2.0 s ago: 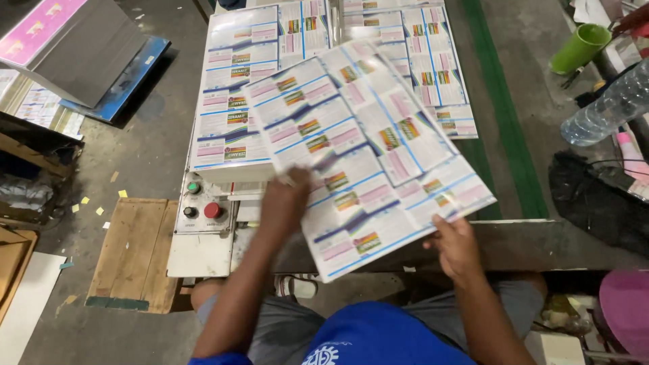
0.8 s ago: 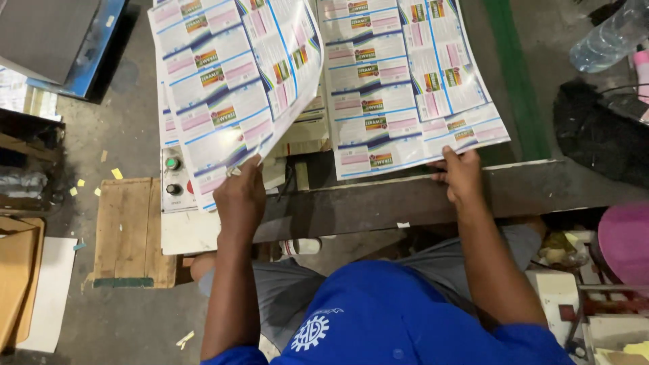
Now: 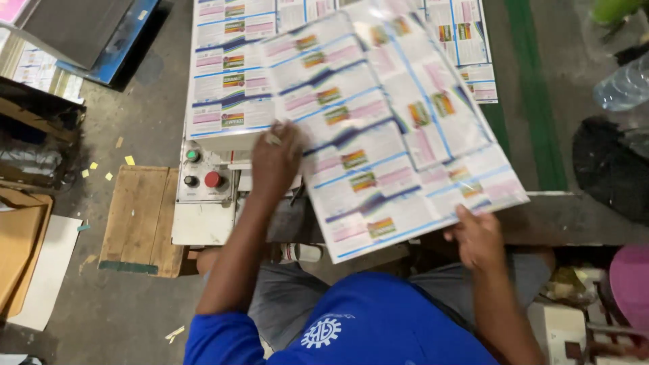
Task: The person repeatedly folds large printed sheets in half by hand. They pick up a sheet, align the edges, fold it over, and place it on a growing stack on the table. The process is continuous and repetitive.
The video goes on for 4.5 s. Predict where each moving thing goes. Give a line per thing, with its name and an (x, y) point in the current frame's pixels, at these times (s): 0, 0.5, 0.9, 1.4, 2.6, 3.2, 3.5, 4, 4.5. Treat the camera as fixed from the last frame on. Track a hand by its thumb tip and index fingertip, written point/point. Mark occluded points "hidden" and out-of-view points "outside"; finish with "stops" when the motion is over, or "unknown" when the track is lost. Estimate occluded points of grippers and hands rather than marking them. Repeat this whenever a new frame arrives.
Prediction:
printed label sheet: (387, 127) (452, 151) (438, 138) (437, 87) (437, 87) hidden hidden hidden hidden
printed label sheet: (253, 46) (278, 61) (303, 92) (333, 98) (453, 156) (446, 103) (481, 64) stops
printed label sheet: hidden hidden hidden (216, 84) (270, 75) (290, 94) (329, 113) (391, 140) (456, 157)
printed label sheet: hidden hidden hidden hidden hidden hidden (294, 49) (294, 49) (307, 76)
left hand: (306, 150)/(302, 138) (258, 127)/(261, 121) (277, 163)/(278, 154) (304, 194)/(307, 176) (257, 136)/(258, 132) (284, 184)/(287, 171) (344, 213)/(350, 198) (299, 153)/(294, 136) (274, 139)/(275, 133)
right hand: (459, 209)/(456, 202) (504, 255)/(504, 248) (475, 226)/(473, 219) (447, 206)/(449, 193) (498, 254)/(490, 247) (475, 195)/(471, 188) (420, 215)/(416, 198) (469, 221)/(465, 214) (510, 257)/(508, 253)

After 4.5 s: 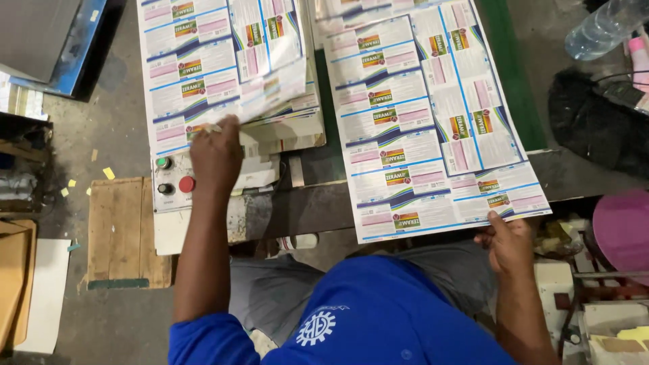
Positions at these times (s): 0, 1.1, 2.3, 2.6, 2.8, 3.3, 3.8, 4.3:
printed label sheet: (428, 120) (416, 29) hidden hidden hidden hidden hidden hidden
printed label sheet: (225, 56) (309, 96) (412, 107) (401, 77) (416, 42) (416, 42) (416, 42) hidden
printed label sheet: hidden (165, 48) (235, 76) (231, 75) (253, 92) (342, 123) (427, 125) (414, 117)
printed label sheet: hidden hidden hidden hidden (145, 83) (145, 83) (145, 83) (229, 82)
left hand: (233, 127)/(233, 121) (352, 199)/(352, 181) (250, 155)/(248, 147) (254, 165)/(253, 151) (303, 183)/(304, 169) (290, 156)/(288, 140) (253, 135)/(245, 116) (246, 150)/(245, 146)
right hand: (491, 213)/(489, 208) (393, 177)/(388, 167) (467, 190)/(466, 184) (458, 163)/(457, 155) (429, 179)/(427, 165) (435, 178)/(430, 175) (498, 208)/(496, 201) (468, 198)/(467, 190)

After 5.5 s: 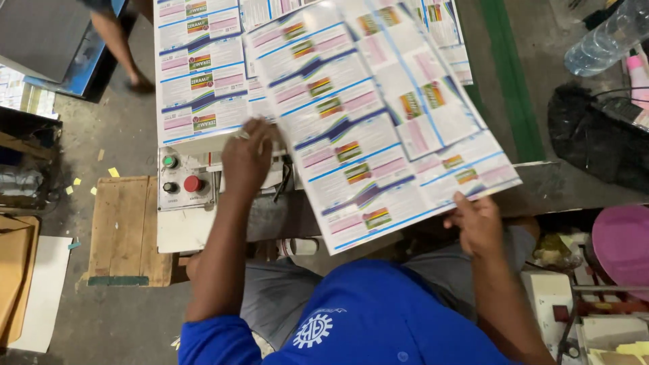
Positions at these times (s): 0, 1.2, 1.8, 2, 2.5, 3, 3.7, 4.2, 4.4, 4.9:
printed label sheet: (377, 124) outside outside outside outside hidden hidden hidden hidden hidden
printed label sheet: (218, 56) (261, 74) (345, 117) (394, 129) (425, 138) (416, 100) (391, 7) (391, 7) (391, 7) hidden
printed label sheet: hidden (203, 37) (203, 37) (203, 37) (232, 66) (245, 85) (315, 107) (409, 131) (425, 134) (410, 116)
printed label sheet: hidden hidden hidden hidden hidden hidden (183, 67) (183, 67) (236, 61) (244, 89)
left hand: (273, 143)/(268, 128) (284, 167)/(285, 153) (310, 160)/(306, 147) (273, 139)/(248, 110) (234, 123)/(234, 118) (269, 162)/(271, 150) (355, 197)/(352, 174) (273, 144)/(254, 111) (250, 127)/(252, 116) (272, 165)/(272, 155)
right hand: (457, 195)/(456, 187) (457, 173)/(458, 161) (435, 184)/(430, 179) (470, 206)/(468, 201) (488, 226)/(487, 221) (462, 177)/(459, 171) (407, 186)/(402, 183) (486, 216)/(485, 211) (494, 225)/(492, 220) (465, 204)/(463, 198)

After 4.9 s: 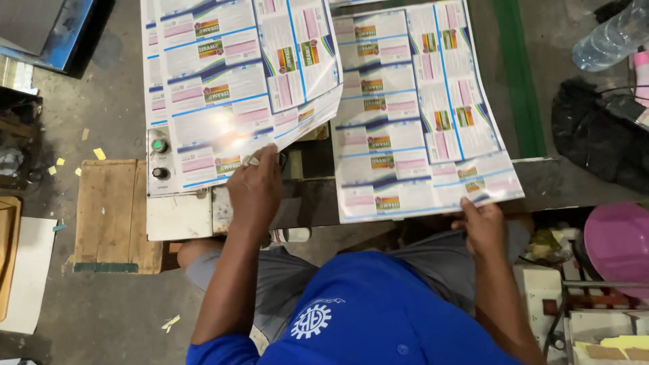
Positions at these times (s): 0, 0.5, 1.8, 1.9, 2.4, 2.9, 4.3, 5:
printed label sheet: (421, 109) (384, 9) (384, 9) (384, 9) hidden hidden hidden hidden
printed label sheet: (248, 76) (276, 89) (430, 124) (423, 118) (434, 56) (434, 56) hidden hidden
printed label sheet: hidden (162, 55) (240, 60) (246, 67) (261, 77) (334, 117) (415, 80) (451, 30)
printed label sheet: hidden hidden hidden hidden (172, 57) (172, 57) (257, 76) (376, 124)
left hand: (273, 157)/(273, 146) (316, 180)/(316, 165) (251, 124)/(251, 121) (262, 138)/(262, 135) (291, 167)/(292, 151) (346, 179)/(340, 157) (286, 157)/(284, 146) (294, 135)/(287, 115)
right hand: (464, 199)/(461, 193) (431, 183)/(430, 169) (480, 219)/(477, 214) (471, 211)/(467, 206) (456, 174)/(459, 162) (421, 185)/(418, 178) (458, 179)/(461, 166) (460, 194)/(456, 188)

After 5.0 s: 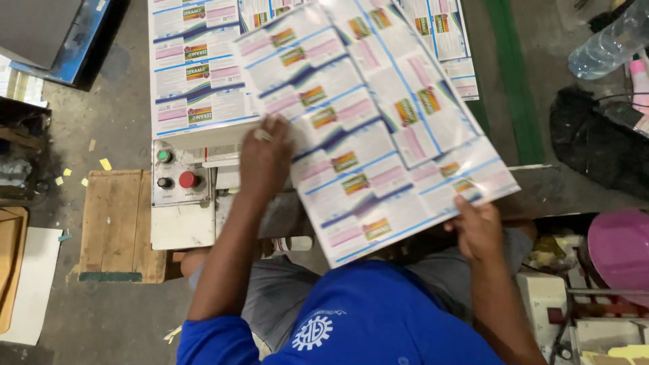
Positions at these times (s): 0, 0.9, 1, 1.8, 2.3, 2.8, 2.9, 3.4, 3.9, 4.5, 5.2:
printed label sheet: (370, 130) (427, 126) (425, 111) (412, 24) (412, 24) (412, 24) hidden hidden hidden hidden hidden
printed label sheet: (208, 51) (254, 75) (258, 81) (337, 117) (417, 138) (423, 134) (418, 131) (431, 74) (431, 74) (431, 74) hidden
printed label sheet: hidden hidden hidden (189, 56) (189, 56) (241, 75) (250, 83) (263, 89) (338, 114) (441, 130) (413, 97)
printed label sheet: hidden hidden hidden hidden hidden hidden hidden (182, 73) (182, 73) (238, 66) (250, 88)
left hand: (293, 141)/(287, 122) (272, 150)/(273, 141) (280, 156)/(281, 146) (366, 201)/(360, 178) (274, 145)/(252, 111) (254, 141)/(254, 137) (264, 153)/(265, 146) (292, 172)/(293, 157) (345, 176)/(339, 163) (246, 135)/(244, 123) (263, 154)/(262, 150)
right hand: (458, 198)/(455, 193) (472, 216)/(470, 209) (462, 199)/(460, 194) (404, 192)/(401, 183) (480, 214)/(476, 210) (474, 225)/(471, 218) (466, 220)/(463, 213) (449, 187)/(452, 173) (418, 190)/(414, 185) (496, 225)/(493, 220) (457, 182)/(455, 176)

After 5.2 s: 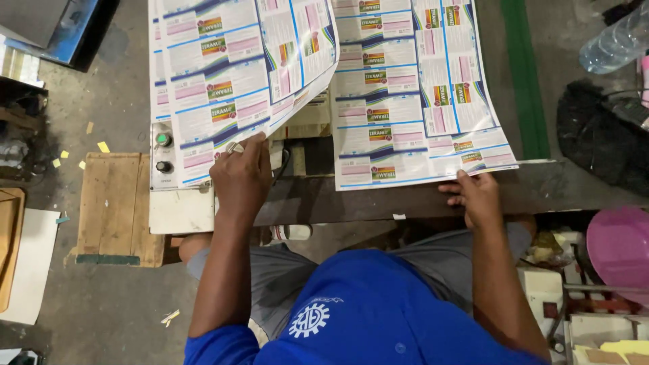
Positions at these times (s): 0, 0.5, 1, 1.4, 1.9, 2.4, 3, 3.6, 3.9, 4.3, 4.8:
printed label sheet: (418, 86) (431, 51) (431, 51) (431, 51) hidden hidden hidden hidden hidden hidden hidden
printed label sheet: (248, 71) (305, 102) (413, 112) (450, 129) (431, 114) (406, 45) outside outside outside hidden hidden
printed label sheet: hidden (173, 59) (173, 59) (239, 54) (249, 68) (244, 68) (338, 74) (439, 109) (420, 107) (411, 53) (434, 11)
printed label sheet: hidden hidden hidden hidden hidden hidden (192, 8) (224, 31) (231, 44) (244, 55) (324, 81)
left hand: (263, 143)/(262, 139) (368, 194)/(370, 174) (278, 123)/(258, 94) (247, 115)/(249, 109) (260, 145)/(259, 137) (266, 157)/(266, 146) (350, 162)/(346, 141) (252, 119)/(252, 105) (256, 117)/(254, 114) (278, 137)/(277, 128) (378, 179)/(373, 158)
right hand: (461, 174)/(458, 169) (399, 185)/(392, 173) (486, 199)/(482, 193) (497, 223)/(494, 216) (473, 211)/(470, 203) (446, 126)/(442, 121) (406, 163)/(401, 156) (485, 203)/(481, 197) (466, 197)/(461, 192) (457, 146)/(455, 138) (400, 171)/(394, 162)

